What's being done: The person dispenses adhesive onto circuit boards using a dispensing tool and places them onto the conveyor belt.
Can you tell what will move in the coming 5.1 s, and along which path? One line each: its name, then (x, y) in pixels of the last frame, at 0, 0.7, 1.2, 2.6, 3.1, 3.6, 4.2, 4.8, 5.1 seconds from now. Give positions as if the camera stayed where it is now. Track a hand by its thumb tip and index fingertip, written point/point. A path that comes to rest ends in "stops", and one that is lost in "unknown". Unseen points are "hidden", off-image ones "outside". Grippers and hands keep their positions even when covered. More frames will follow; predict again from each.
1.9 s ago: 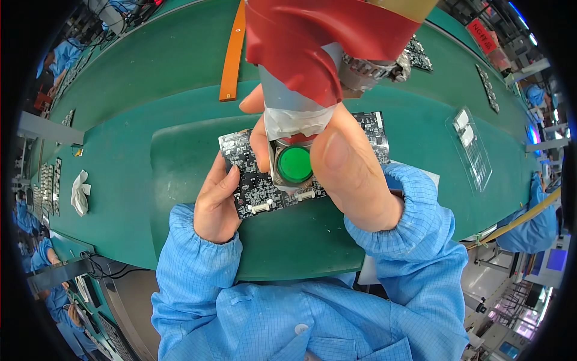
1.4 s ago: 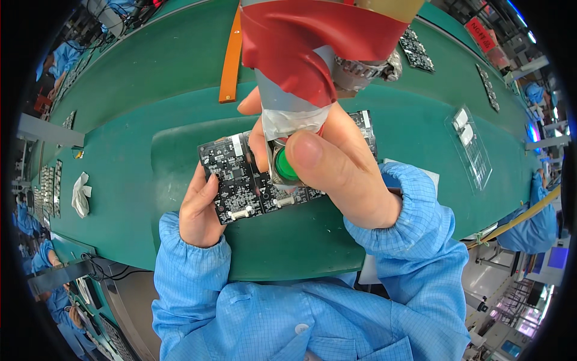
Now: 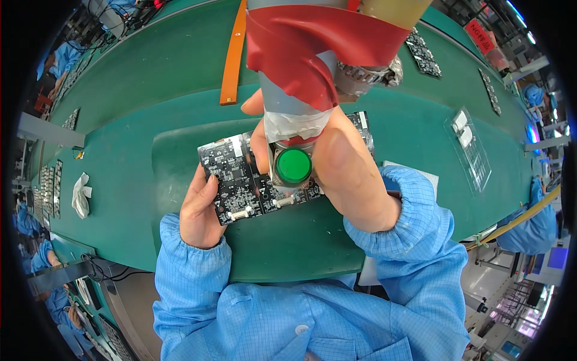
red-taped adhesive dispenser with green button: (298, 70) (308, 70) (308, 69) (306, 68) (309, 69) (310, 63) (312, 67) (314, 59) (312, 59)
long four-board circuit panel: hidden (262, 178) hidden (253, 181) (233, 187) (226, 189) (220, 191) (215, 191) (213, 192)
right hand: (367, 134)/(255, 98) (328, 143)/(262, 99) (344, 144)/(259, 99) (332, 138)/(262, 75) (301, 150)/(264, 85) (372, 114)/(264, 92) (308, 141)/(267, 86) (379, 93)/(271, 91) (361, 93)/(272, 92)

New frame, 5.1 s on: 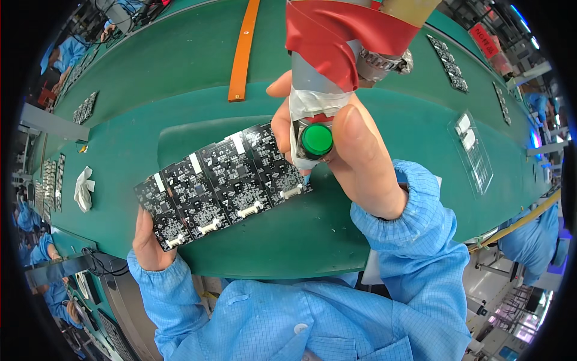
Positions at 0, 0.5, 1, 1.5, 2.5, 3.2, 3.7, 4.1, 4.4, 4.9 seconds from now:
red-taped adhesive dispenser with green button: (325, 56) (332, 47) (338, 46) (305, 41) (303, 39) (338, 25) (337, 20) (337, 23) (344, 28) (338, 20)
long four-board circuit panel: (218, 186) (209, 177) (241, 78) (372, 34) (386, 51) stops
small single circuit board: hidden hidden hidden hidden hidden (156, 129) (182, 173) (181, 177) (165, 190) (206, 242)
left hand: (145, 208)/(153, 182) (144, 205)/(151, 178) (188, 98)/(198, 78) (318, 36)/(317, 42) (191, 24)/(188, 21) (140, 143)/(147, 126) (165, 191)/(165, 177) (169, 194)/(158, 174) (153, 179)/(155, 160) (179, 204)/(164, 188)
right hand: (372, 88)/(283, 87) (368, 79)/(285, 80) (351, 92)/(297, 88) (328, 93)/(287, 60) (314, 75)/(292, 49) (337, 67)/(291, 70) (345, 60)/(287, 70) (345, 68)/(289, 71) (344, 67)/(291, 68) (344, 62)/(285, 71)

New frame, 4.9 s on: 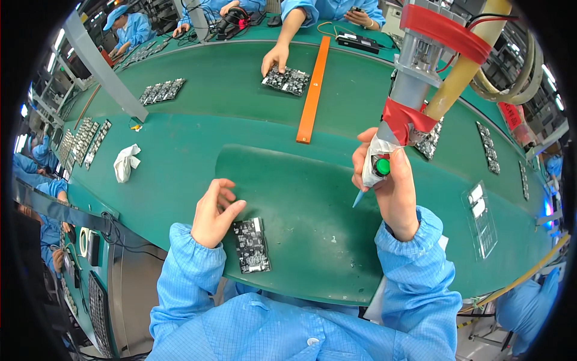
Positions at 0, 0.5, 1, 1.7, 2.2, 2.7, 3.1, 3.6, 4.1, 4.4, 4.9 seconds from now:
red-taped adhesive dispenser with green button: (403, 117) (402, 118) (383, 128) (373, 138) (368, 136) (376, 129) (375, 131) (380, 124) (394, 121) (400, 122) (407, 120)
small single circuit board: (252, 245) (254, 231) (334, 198) (346, 205) (341, 204) (337, 191) (339, 189) (336, 183) (343, 122) (380, 96) (380, 96)
left hand: (239, 207)/(230, 189) (250, 236)/(242, 197) (325, 195)/(324, 169) (338, 199)/(336, 165) (332, 201)/(333, 171) (318, 193)/(316, 162) (318, 192)/(316, 160) (314, 191)/(313, 160) (339, 123)/(331, 109) (365, 113)/(355, 96) (276, 90)/(278, 73)
right hand: (402, 145)/(364, 138) (398, 149)/(361, 139) (393, 156)/(344, 144) (363, 182)/(341, 139) (379, 177)/(336, 141) (387, 163)/(341, 143) (382, 162)/(340, 144) (403, 157)/(344, 138) (391, 144)/(361, 137) (402, 143)/(365, 137) (404, 135)/(371, 131)

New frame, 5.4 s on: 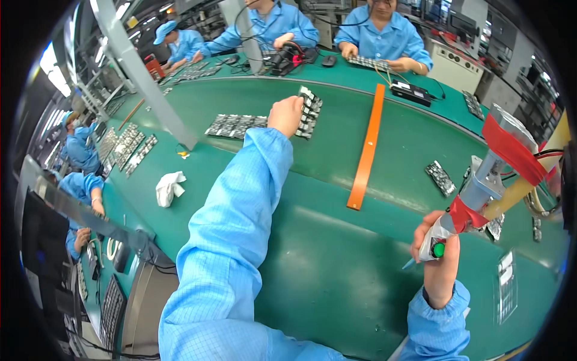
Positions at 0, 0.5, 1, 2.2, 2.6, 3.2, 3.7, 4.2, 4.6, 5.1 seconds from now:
red-taped adhesive dispenser with green button: (467, 212) (456, 209) (453, 214) (412, 246) (411, 244) (414, 240) (412, 237) (409, 234) (401, 235) (400, 233)
two-board circuit panel: (305, 113) (290, 238) (280, 223) (382, 283) (380, 281) (373, 273) (371, 271) (357, 269) (351, 268) (341, 264)
left hand: (303, 103)/(299, 106) (272, 220)/(287, 204) (264, 231)/(265, 212) (366, 268)/(373, 253) (365, 266)/(370, 254) (354, 260)/(360, 237) (352, 258)/(358, 237) (337, 257)/(343, 235) (329, 255)/(339, 232) (319, 253)/(326, 231)
right hand: (457, 234)/(427, 219) (447, 233)/(421, 219) (446, 245)/(412, 226) (408, 289)/(377, 244) (417, 288)/(378, 240) (416, 279)/(379, 238) (416, 276)/(377, 236) (421, 275)/(374, 233) (403, 271)/(368, 236) (416, 271)/(367, 232)

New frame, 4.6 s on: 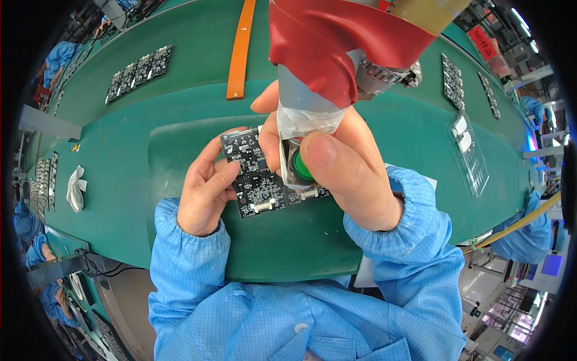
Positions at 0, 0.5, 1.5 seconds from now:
red-taped adhesive dispenser with green button: (316, 68) (311, 62) (268, 65)
two-board circuit panel: (274, 170) (262, 171) hidden
left hand: (236, 164)/(243, 130) (227, 167)/(230, 137) unknown
right hand: (348, 128)/(262, 102) (381, 119)/(260, 96) (316, 98)/(238, 98)

